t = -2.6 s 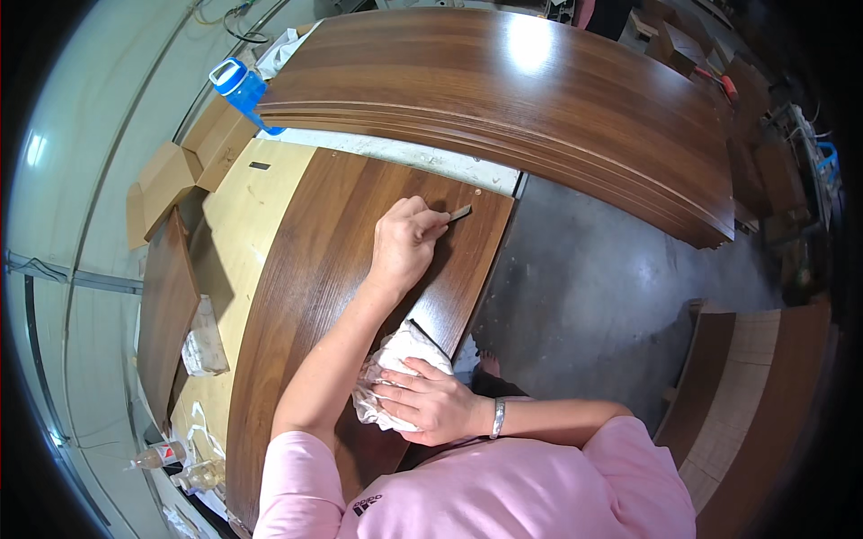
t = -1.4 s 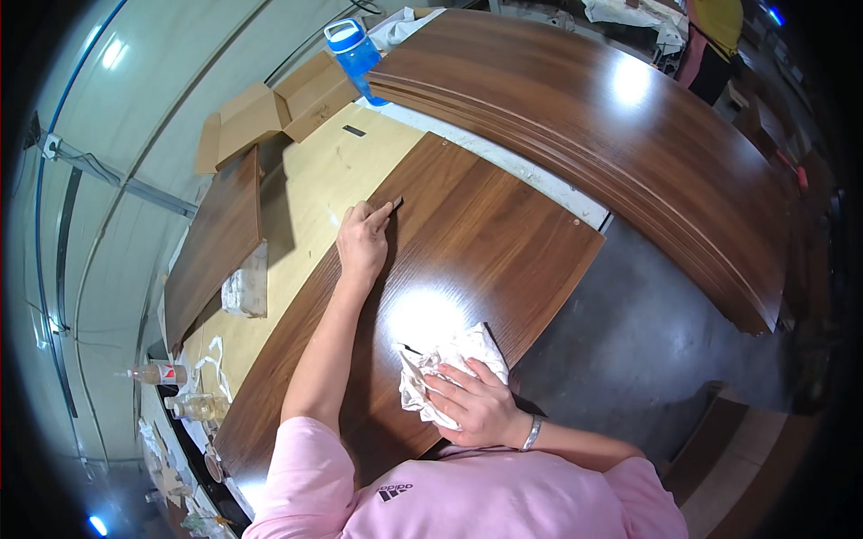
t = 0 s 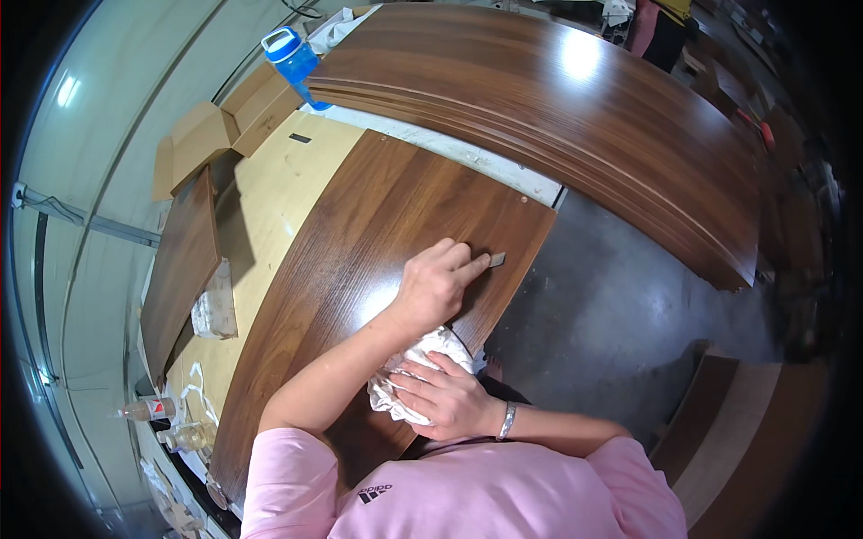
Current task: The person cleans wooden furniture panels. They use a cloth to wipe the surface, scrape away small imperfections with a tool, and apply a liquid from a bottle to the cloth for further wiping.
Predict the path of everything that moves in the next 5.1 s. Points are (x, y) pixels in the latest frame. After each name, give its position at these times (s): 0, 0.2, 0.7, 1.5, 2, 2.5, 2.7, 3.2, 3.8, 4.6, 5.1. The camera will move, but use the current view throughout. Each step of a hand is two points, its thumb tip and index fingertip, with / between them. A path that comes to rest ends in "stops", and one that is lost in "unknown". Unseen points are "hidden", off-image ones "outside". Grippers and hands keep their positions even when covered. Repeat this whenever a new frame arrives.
stained white cloth: (415, 373) (413, 370) (519, 372) (458, 194) (399, 245) (401, 291) (392, 298) (282, 423) (237, 490) (243, 501) (245, 516)
small metal scraper blade: (494, 260) (459, 202) (509, 278) (320, 280) (307, 270) (222, 450) outside (272, 534) stops
left hand: (464, 263)/(483, 250) (448, 220)/(459, 208) (489, 285)/(498, 275) (310, 278)/(312, 270) (303, 270)/(307, 260) (216, 463)/(214, 458) outside (292, 521)/(291, 519) (252, 509)/(241, 502) (251, 529)/(249, 527) (224, 526)/(222, 523)
right hand: (412, 419)/(401, 395) (411, 420)/(399, 397) (513, 399)/(518, 374) (424, 247)/(435, 194) (369, 287)/(380, 239) (388, 315)/(384, 269) (386, 318)/(373, 278) (289, 431)/(266, 415) (216, 469)/(223, 469) (243, 467)/(215, 454) (240, 493)/(228, 474)

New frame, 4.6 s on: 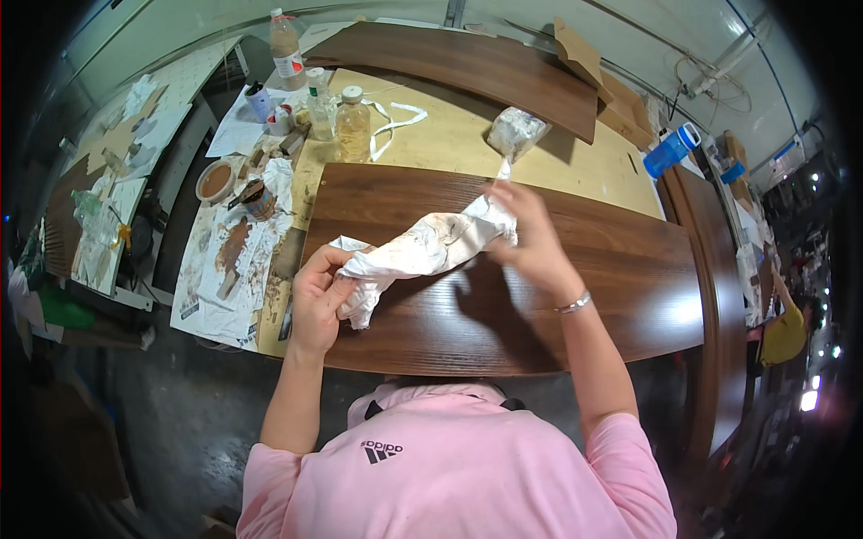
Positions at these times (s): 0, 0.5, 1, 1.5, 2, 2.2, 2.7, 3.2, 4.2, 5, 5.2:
stained white cloth: (425, 249) (364, 256) (381, 237) (359, 269) (324, 254) (326, 236) (346, 237) (348, 237) (310, 194) (547, 264) (587, 243)
clear plastic bottle of yellowish liquid: (352, 129) (352, 129) (352, 129) (352, 129) (364, 101) (365, 115) (398, 166) (401, 165) (252, 121) stops
left hand: (355, 277)/(356, 271) (301, 222)/(305, 217) (386, 272)/(358, 191) (338, 289)/(344, 271) (296, 246)/(301, 220) (297, 215)/(294, 187) (308, 203)/(321, 188) (308, 204)/(324, 192) (343, 268)/(334, 223) (517, 334)/(552, 325) (570, 303)/(597, 293)
right hand: (493, 237)/(492, 193) (420, 238)/(418, 207) (395, 191)/(382, 203) (376, 149)/(385, 121) (351, 116)/(362, 85) (368, 144)/(354, 93) (422, 155)/(388, 137) (420, 150)/(387, 135) (407, 137)/(415, 114) (529, 458)/(528, 459) (502, 438)/(502, 438)

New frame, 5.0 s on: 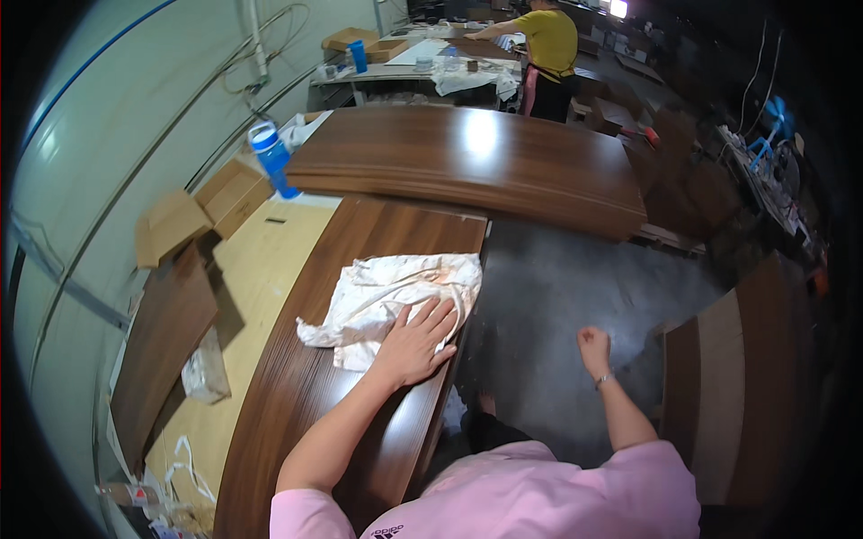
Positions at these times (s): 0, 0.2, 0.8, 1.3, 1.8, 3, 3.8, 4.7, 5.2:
stained white cloth: (391, 303) (381, 252) (371, 213) (354, 206) (342, 229) (499, 260) (436, 218) (424, 324) outside
left hand: (453, 348)/(452, 311) (435, 285)/(432, 253) (413, 234)/(406, 208) (400, 201)/(382, 186) (395, 223)/(367, 209) (426, 229)/(445, 240) (502, 235)/(491, 207) (491, 321)/(471, 285) (401, 506)/(371, 513)
right hand: (579, 335)/(579, 336) (554, 358)/(554, 358) (407, 227)/(411, 206) (440, 230)/(442, 207) (451, 220)/(448, 204) (561, 182)/(556, 182) (518, 168)/(512, 170) (457, 182)/(454, 172) (462, 161)/(458, 151)

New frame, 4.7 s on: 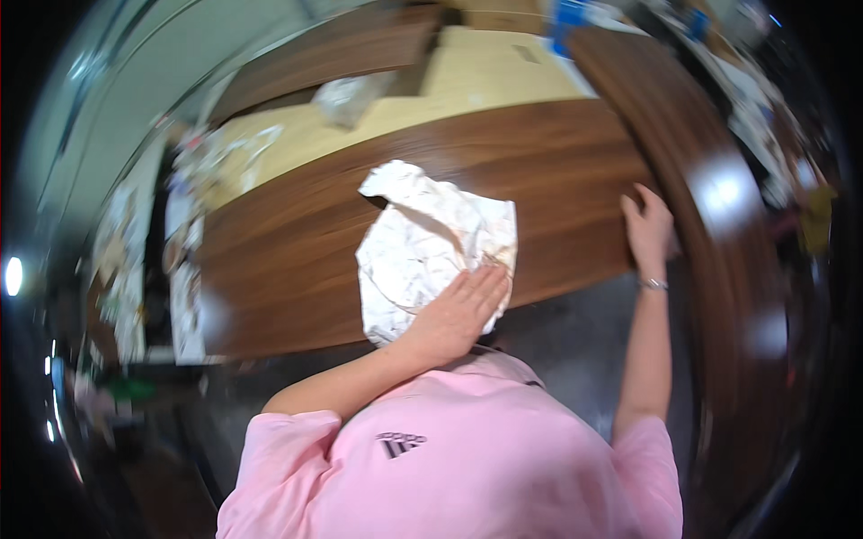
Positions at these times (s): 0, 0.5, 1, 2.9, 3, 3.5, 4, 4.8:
stained white cloth: (431, 253) (234, 351) (266, 298) (315, 319) (305, 320) (324, 321) (285, 254) (577, 150)
left hand: (476, 322)/(501, 281) (265, 320)/(252, 301) (341, 314)/(314, 269) (359, 354)/(380, 329) (351, 356)/(372, 331) (391, 349)/(407, 323) (317, 216)/(300, 192) (640, 176)/(636, 141)
right hand: (630, 197)/(641, 187) (665, 192)/(674, 180) (670, 193)/(677, 181) (672, 193)/(680, 181) (673, 193)/(680, 181) (671, 192)/(678, 180) (667, 194)/(675, 182) (680, 196)/(689, 191)

